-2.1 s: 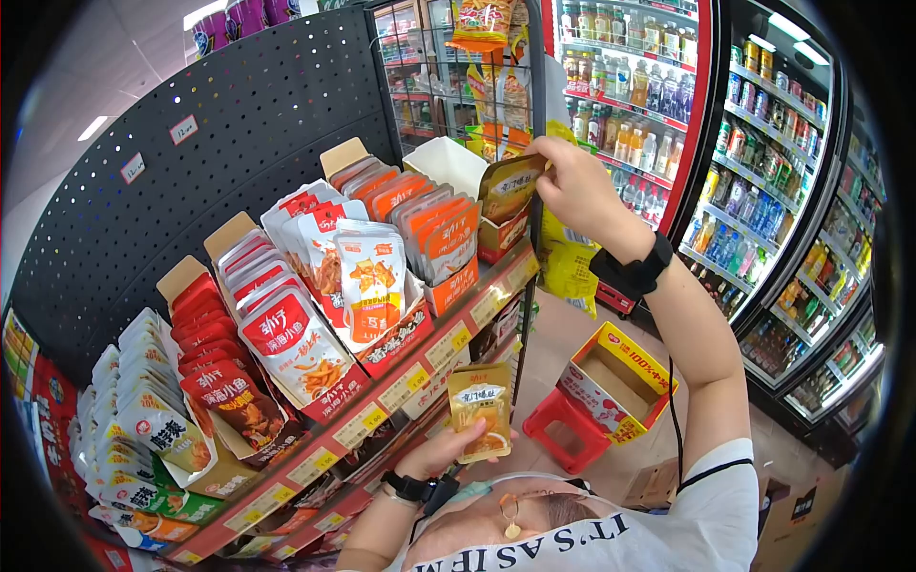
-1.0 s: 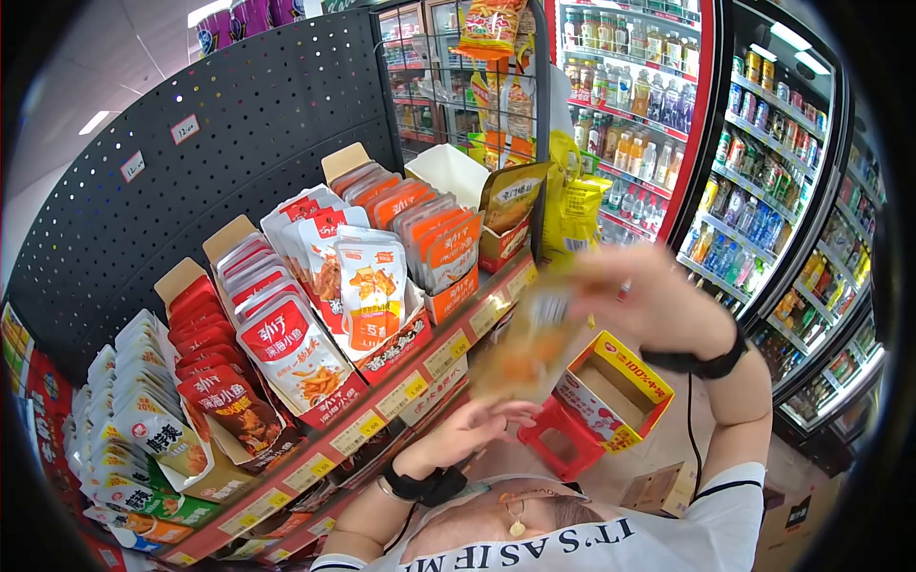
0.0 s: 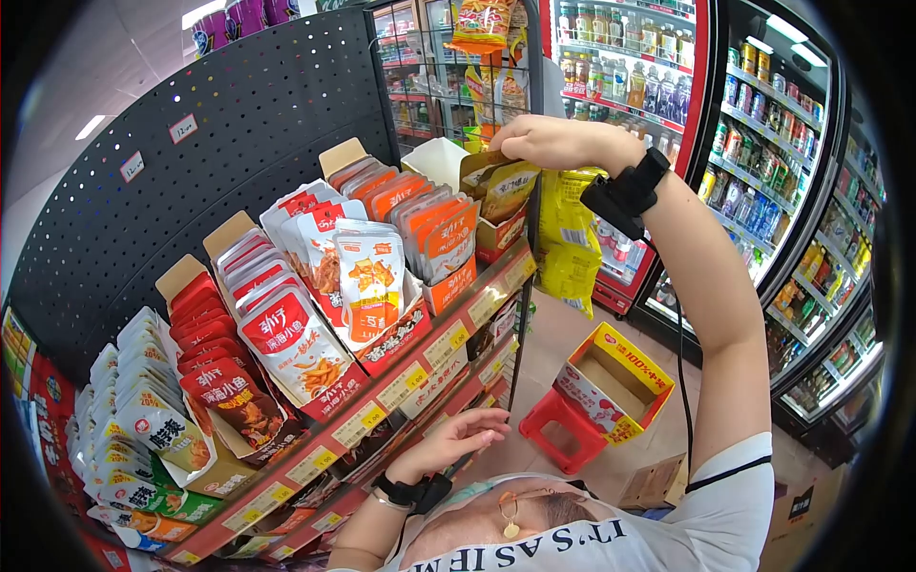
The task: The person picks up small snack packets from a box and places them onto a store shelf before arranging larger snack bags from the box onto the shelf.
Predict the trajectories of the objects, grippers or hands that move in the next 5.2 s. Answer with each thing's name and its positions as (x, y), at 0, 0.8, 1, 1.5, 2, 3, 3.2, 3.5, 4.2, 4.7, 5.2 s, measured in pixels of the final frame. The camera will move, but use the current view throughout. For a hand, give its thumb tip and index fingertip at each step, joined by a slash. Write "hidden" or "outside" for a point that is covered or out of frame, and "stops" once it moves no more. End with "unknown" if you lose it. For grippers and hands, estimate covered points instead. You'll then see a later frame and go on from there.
gold snack packet: hidden (588, 385) (588, 385) (588, 385) (588, 385) (582, 382) (582, 383) (596, 378) (663, 326) (655, 367) (574, 403)
gold snack packet: hidden hidden hidden hidden hidden hidden hidden hidden (635, 320) (627, 366) (569, 389)
left hand: (492, 436)/(507, 415) (561, 413)/(567, 404) (587, 394)/(587, 391) (607, 383)/(602, 384) (590, 370)/(584, 366) (591, 392)/(595, 362) (594, 393)/(595, 363) (593, 394)/(595, 364) (658, 340)/(660, 347) (648, 380)/(649, 383) (574, 418)/(576, 422)
right hand: (504, 153)/(500, 160) (660, 327)/(656, 325) (670, 388)/(667, 383) (652, 405)/(649, 406) (619, 398)/(619, 399) (585, 395)/(590, 389) (584, 395)/(587, 390) (599, 391)/(599, 388) (661, 349)/(652, 341) (661, 353)/(659, 336) (594, 388)/(599, 372)

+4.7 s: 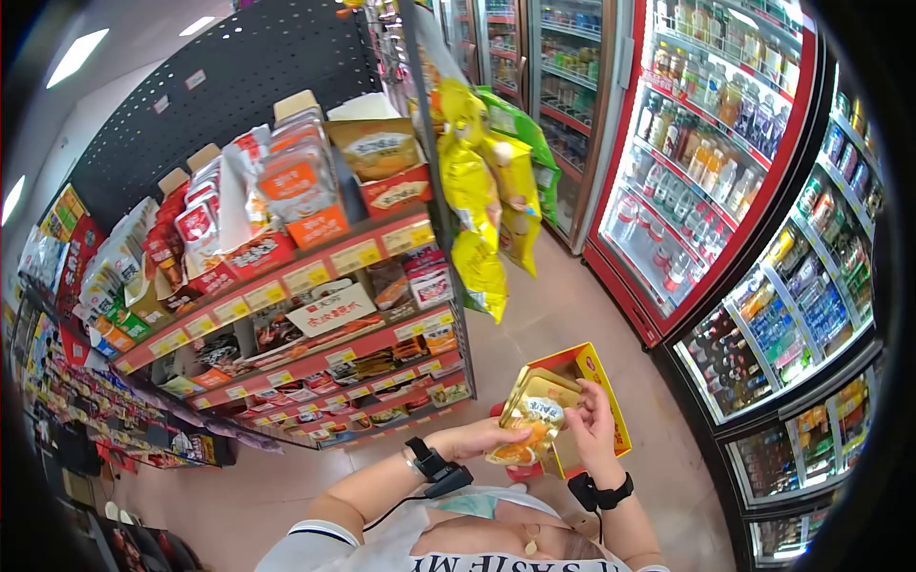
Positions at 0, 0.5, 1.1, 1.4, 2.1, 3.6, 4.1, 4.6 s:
gold snack packet: (535, 419) (411, 396) (357, 376) (382, 369) (329, 114) (323, 134) (323, 134) hidden
gold snack packet: (518, 399) (435, 383) (346, 359) (364, 356) (338, 343) (306, 358) (266, 67) (351, 122)
left hand: (530, 429)/(543, 434) (413, 412)/(429, 420) (341, 395)/(364, 390) (360, 387)/(383, 379) (336, 352)/(367, 352) (322, 379)/(350, 365) (320, 387)/(343, 372) (334, 449)/(332, 442)
right hand: (567, 410)/(579, 388) (454, 397)/(468, 384) (398, 379)/(411, 377) (393, 375)/(400, 371) (384, 94)/(396, 71) (290, 354)/(282, 327) (273, 39)/(276, 4) (339, 117)/(360, 117)

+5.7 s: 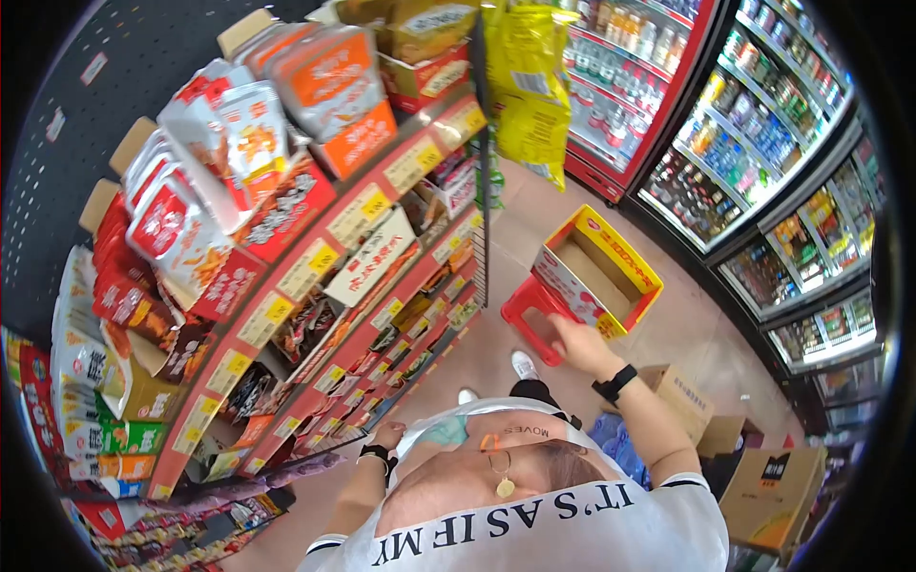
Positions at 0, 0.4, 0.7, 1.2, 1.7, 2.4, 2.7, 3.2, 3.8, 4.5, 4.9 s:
yellow and red cardboard box: (597, 275) (597, 275) (597, 275) (597, 275) (600, 270) (607, 280) (598, 321) (606, 381) (626, 374) (637, 397) (620, 407)
red plastic stool: (535, 316) (535, 316) (535, 316) (535, 316) (535, 316) (535, 316) (535, 316) (535, 316) (535, 316) (572, 296) (591, 327)
left hand: (405, 425)/(405, 426) (417, 424)/(417, 422) (469, 423)/(467, 423) (529, 395)/(522, 395) (509, 395)/(504, 397) (618, 425)/(617, 426) (618, 416)/(599, 431) (604, 440)/(596, 440) (661, 407)/(655, 409) (689, 402)/(686, 405) (677, 411)/(671, 415)
right hand: (556, 345)/(552, 318) (591, 393)/(593, 389) (633, 408)/(633, 410) (664, 360)/(665, 362) (634, 299)/(630, 314) (650, 264)/(648, 265) (638, 274)/(633, 272) (630, 319)/(625, 315) (614, 277)/(599, 272) (578, 279)/(552, 258) (604, 302)/(571, 299)

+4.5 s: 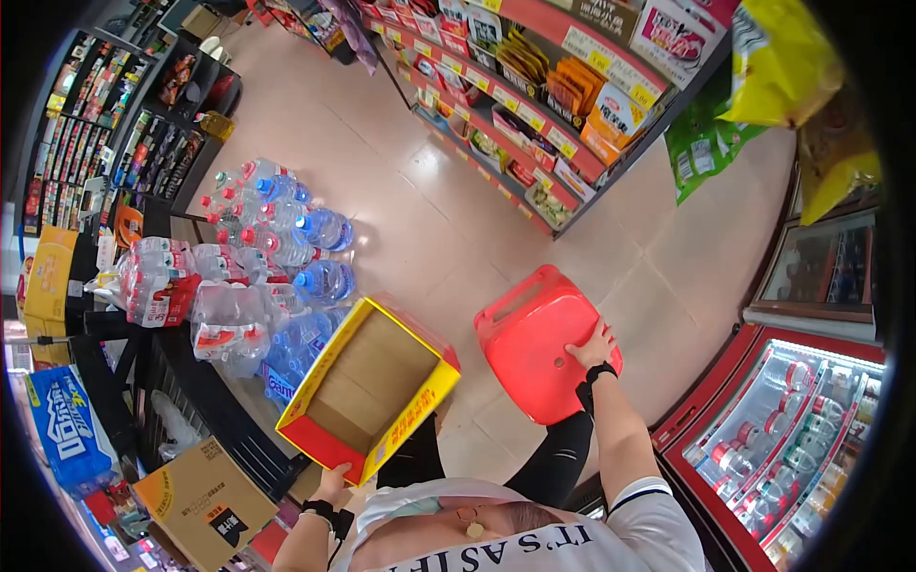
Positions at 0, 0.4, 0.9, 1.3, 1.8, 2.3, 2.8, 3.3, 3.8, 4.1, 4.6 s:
yellow and red cardboard box: (368, 389) (360, 362) (366, 325) (408, 295) (473, 300) (460, 266) (411, 248) (422, 214) (437, 215) (469, 230) (471, 231)
red plastic stool: (548, 346) (500, 363) (487, 367) (492, 370) (495, 362) (499, 354) (488, 345) (484, 322) hidden hidden hidden
left hand: (347, 462)/(348, 458) (341, 442)/(341, 434) (324, 398)/(321, 386) (333, 362)/(339, 349) (371, 323)/(380, 314) (361, 311)/(370, 299) (335, 331)/(345, 317) (338, 284)/(347, 279) (342, 261)/(352, 248) (360, 253)/(368, 246) (355, 241)/(356, 247)
right hand: (567, 352)/(603, 319) (526, 384)/(541, 335) (512, 373)/(511, 336) (521, 348)/(513, 330) (546, 350)/(547, 334) (584, 334)/(592, 323) (484, 327)/(494, 323) (490, 254)/(490, 256) (529, 217)/(528, 214) (582, 249)/(578, 242) (555, 273)/(577, 225)

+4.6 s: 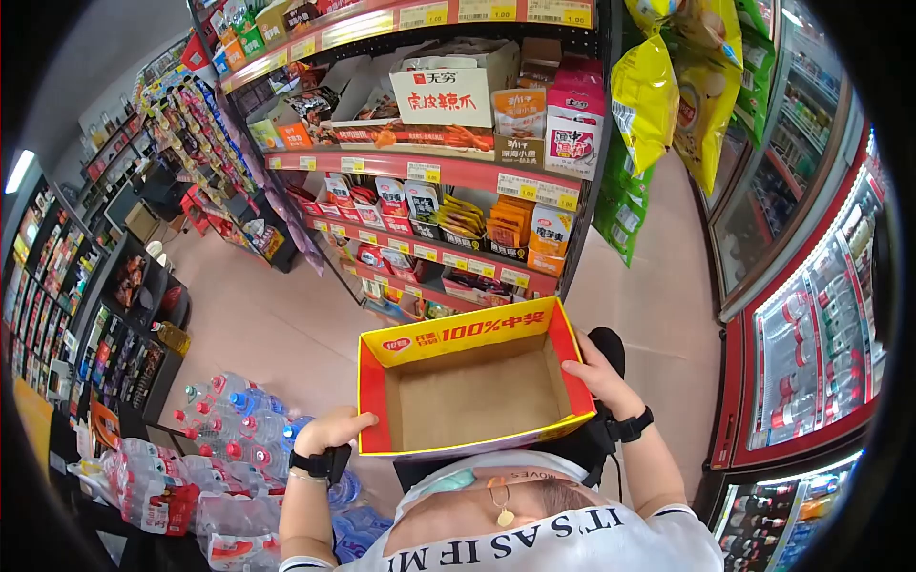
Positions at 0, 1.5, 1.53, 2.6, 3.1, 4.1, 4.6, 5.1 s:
yellow and red cardboard box: (474, 379) (505, 369) (500, 368) (479, 361) (477, 359) (471, 354) (472, 354) (470, 365)
bunch of yellow fish tofu packets: (461, 220) (461, 220) (461, 220) (461, 220) (461, 220) (454, 205) (445, 201) (427, 287)
left hand: (374, 419)/(373, 427) (401, 402)/(394, 416) (397, 400)/(390, 414) (377, 305)/(377, 301) (411, 327)/(408, 305) (409, 312)/(415, 301) (388, 325)/(396, 301) (382, 325)/(392, 317)
right hand: (565, 368)/(561, 326) (609, 362)/(602, 324) (606, 362)/(600, 326) (576, 344)/(565, 326) (514, 261)/(514, 246) (464, 224)/(461, 218) (468, 217)/(469, 216) (422, 274)/(439, 271)

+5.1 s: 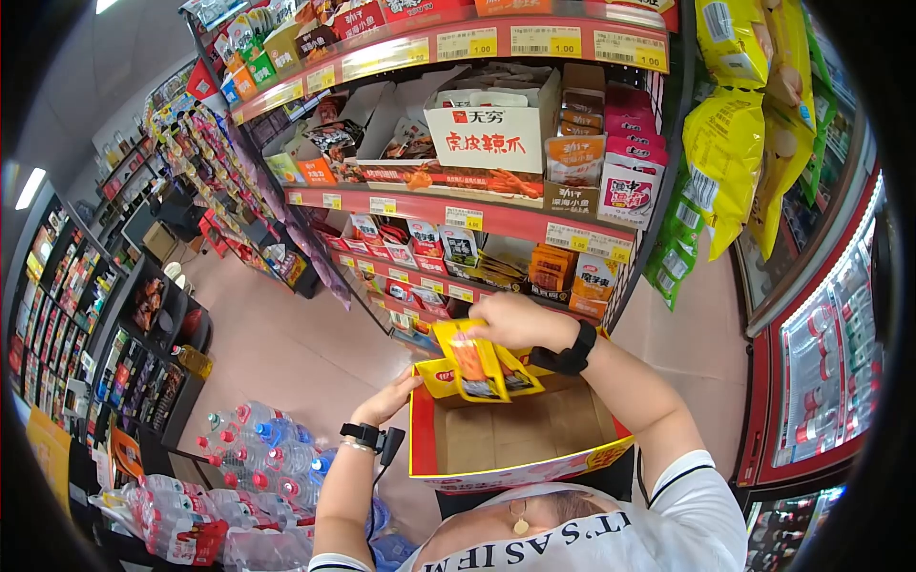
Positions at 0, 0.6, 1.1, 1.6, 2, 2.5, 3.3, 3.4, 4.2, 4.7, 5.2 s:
bunch of yellow fish tofu packets: (479, 359) (463, 439) stops
bunch of yellow fish tofu packets: (499, 272) (499, 272) (491, 265) (483, 270) (459, 347) (454, 373) (458, 389) (465, 394) (469, 429) (476, 441) (476, 447)
left hand: (422, 377)/(431, 366) (420, 383)/(431, 372) (422, 382)/(431, 367) (423, 378)/(433, 364) (380, 348)/(400, 339) (410, 395)/(439, 396) (417, 404)/(429, 399) (425, 409)/(433, 402) (445, 437)/(452, 423) (470, 396)/(481, 366) (498, 290)/(501, 278)
right hand: (467, 333)/(485, 328) (457, 371)/(456, 361) (512, 276)/(510, 270) (509, 274)/(505, 269) (484, 329)/(473, 326) (477, 345)/(466, 344) (484, 362)/(480, 354) (489, 364)/(483, 356) (477, 403)/(476, 388) (483, 403)/(483, 392) (504, 395)/(506, 387)

